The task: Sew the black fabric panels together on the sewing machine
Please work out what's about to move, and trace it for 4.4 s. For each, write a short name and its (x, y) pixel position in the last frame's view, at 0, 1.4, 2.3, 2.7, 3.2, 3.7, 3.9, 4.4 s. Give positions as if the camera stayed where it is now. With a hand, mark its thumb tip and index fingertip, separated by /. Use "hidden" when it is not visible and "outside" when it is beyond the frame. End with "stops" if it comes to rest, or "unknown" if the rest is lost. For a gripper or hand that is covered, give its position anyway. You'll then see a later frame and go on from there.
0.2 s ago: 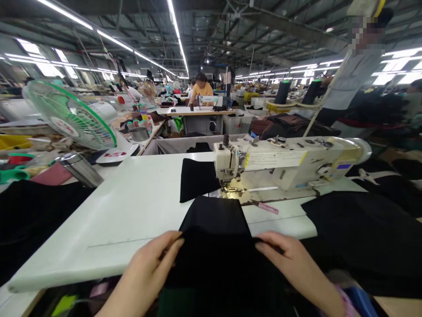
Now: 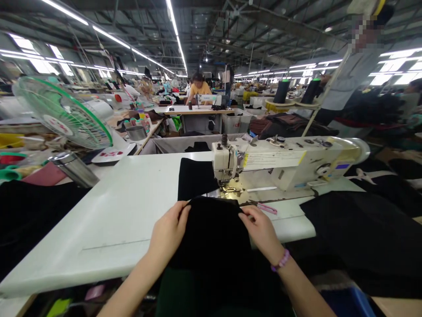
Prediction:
black fabric panel: (212, 236) (217, 251) (209, 224) (212, 230) (211, 237) (210, 233) stops
right hand: (241, 212)/(239, 216) (277, 262)/(274, 262) (229, 196)/(230, 199) (244, 201)/(244, 198) (253, 205)/(253, 203) stops

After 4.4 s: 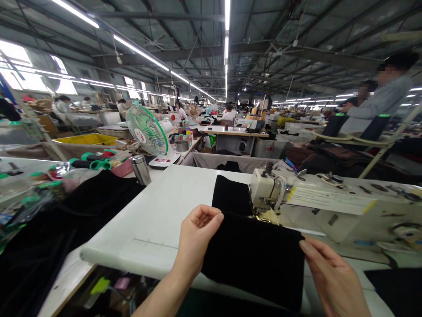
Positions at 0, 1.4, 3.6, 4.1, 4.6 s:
black fabric panel: (255, 262) (230, 259) (238, 203) (234, 191) (233, 196)
left hand: (225, 215)/(218, 217) (245, 204)/(243, 203) (256, 231)/(262, 235) (253, 217)/(259, 220) (303, 256)/(305, 250)
right hand: (303, 243)/(302, 240) (282, 311)/(290, 309) unknown

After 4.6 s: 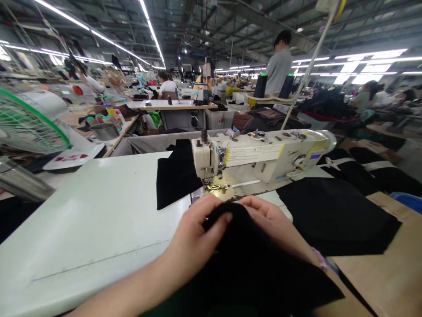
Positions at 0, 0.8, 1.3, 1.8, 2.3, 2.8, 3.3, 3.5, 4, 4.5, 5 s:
black fabric panel: (257, 264) (197, 86) (188, 267) (188, 242) (189, 235) (190, 240) (194, 242) (194, 245) (183, 245) (183, 250) (184, 227)
right hand: (251, 202)/(236, 211) (325, 108)/(334, 88) (237, 252)/(234, 258) (209, 210)/(211, 211) (231, 202)/(231, 198) (233, 206)/(237, 201) (231, 202)/(233, 202) (231, 202)/(233, 199) (224, 247)/(229, 245) (228, 265)/(220, 264) (225, 240)/(217, 244)

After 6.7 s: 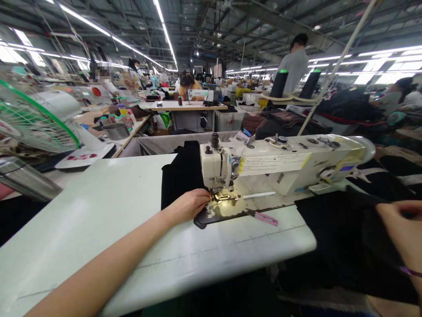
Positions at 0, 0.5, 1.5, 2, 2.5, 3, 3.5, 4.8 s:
black fabric panel: hidden (298, 289) hidden (214, 69) (199, 285) (200, 245) (204, 260) (211, 255)
left hand: (209, 200)/(213, 203) (282, 312)/(276, 221) unknown

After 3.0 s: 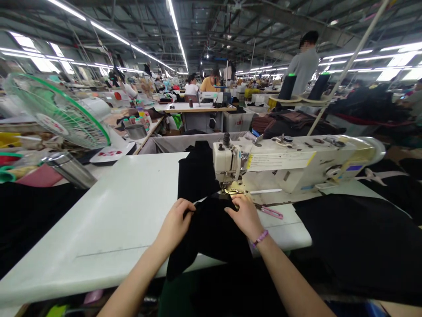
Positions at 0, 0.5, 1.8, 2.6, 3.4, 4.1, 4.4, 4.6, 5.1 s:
black fabric panel: (211, 231) (217, 237) (224, 230) (221, 230) (175, 231) (202, 245) (202, 232) stops
left hand: (188, 214)/(192, 214) (183, 211)/(184, 208) (175, 207)/(173, 212) (182, 212)/(168, 213) unknown
right hand: (226, 208)/(229, 209) (247, 210)/(249, 205) (271, 217)/(274, 208) (270, 206)/(271, 212) (253, 257)/(257, 252) (248, 265)/(237, 262) (243, 252)/(235, 254) stops

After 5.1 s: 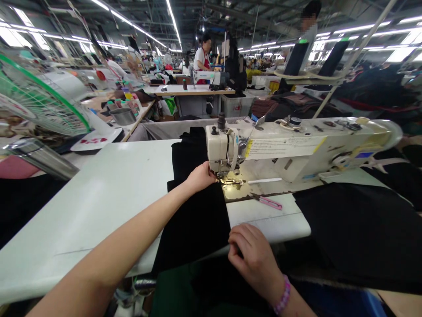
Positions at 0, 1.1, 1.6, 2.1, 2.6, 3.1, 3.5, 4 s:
black fabric panel: (194, 225) (198, 215) (195, 219) (192, 211) (190, 185) (187, 171) (185, 177) (185, 177)
black fabric panel: hidden hidden hidden hidden hidden (229, 281) (237, 272) (216, 247)
left hand: (216, 180)/(216, 173) (191, 201)/(176, 189) (183, 202)/(163, 185) (220, 249)/(226, 242) (218, 210)/(223, 206) (214, 189)/(218, 183) (201, 312)/(230, 239) (196, 204)/(190, 214)
right hand: (237, 244)/(229, 248) (238, 245)/(228, 248) (236, 246)/(227, 249) (237, 243)/(224, 237) (227, 212)/(221, 210) (235, 303)/(228, 273) (258, 242)/(253, 240) (251, 238)/(263, 206)

